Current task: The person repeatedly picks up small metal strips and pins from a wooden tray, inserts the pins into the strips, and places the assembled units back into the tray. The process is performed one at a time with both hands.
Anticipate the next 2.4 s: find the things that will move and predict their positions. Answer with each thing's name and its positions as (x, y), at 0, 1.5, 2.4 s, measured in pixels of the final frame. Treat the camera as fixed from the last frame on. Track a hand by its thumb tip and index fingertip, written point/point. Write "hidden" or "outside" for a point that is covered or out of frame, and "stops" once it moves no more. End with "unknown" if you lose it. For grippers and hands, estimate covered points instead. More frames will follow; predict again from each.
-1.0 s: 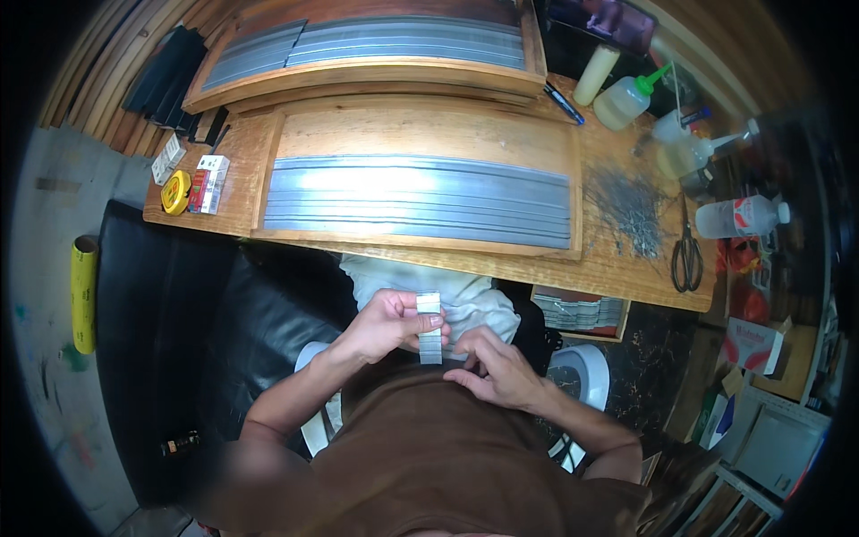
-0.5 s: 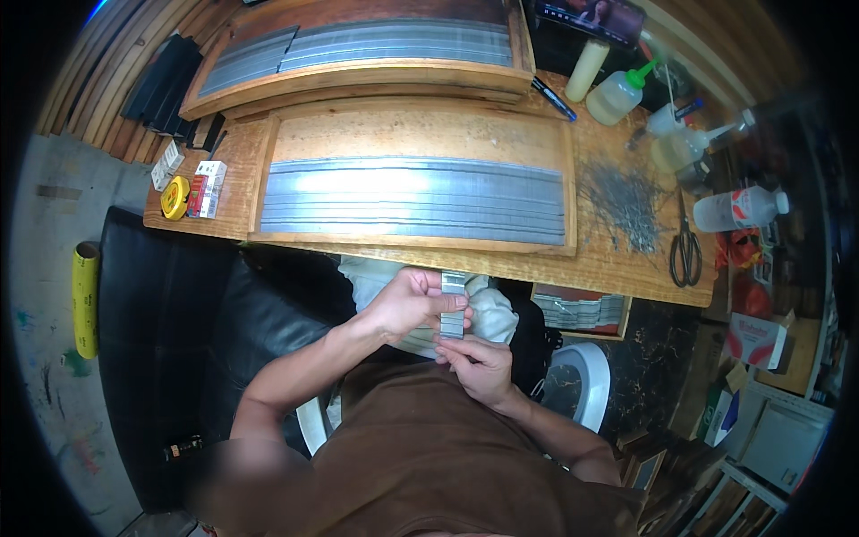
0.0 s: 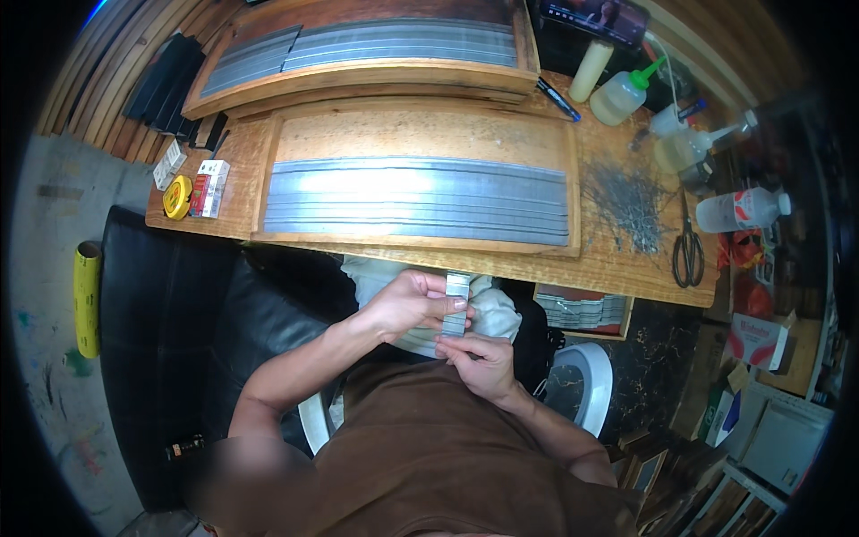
strip of silver metal pins: (455, 306) (439, 324) (439, 336)
left hand: (463, 302)/(469, 296) (447, 320)/(454, 300) (447, 331)/(455, 312)
right hand: (445, 347)/(440, 338) (591, 293)/(498, 290) (587, 275)/(511, 281)

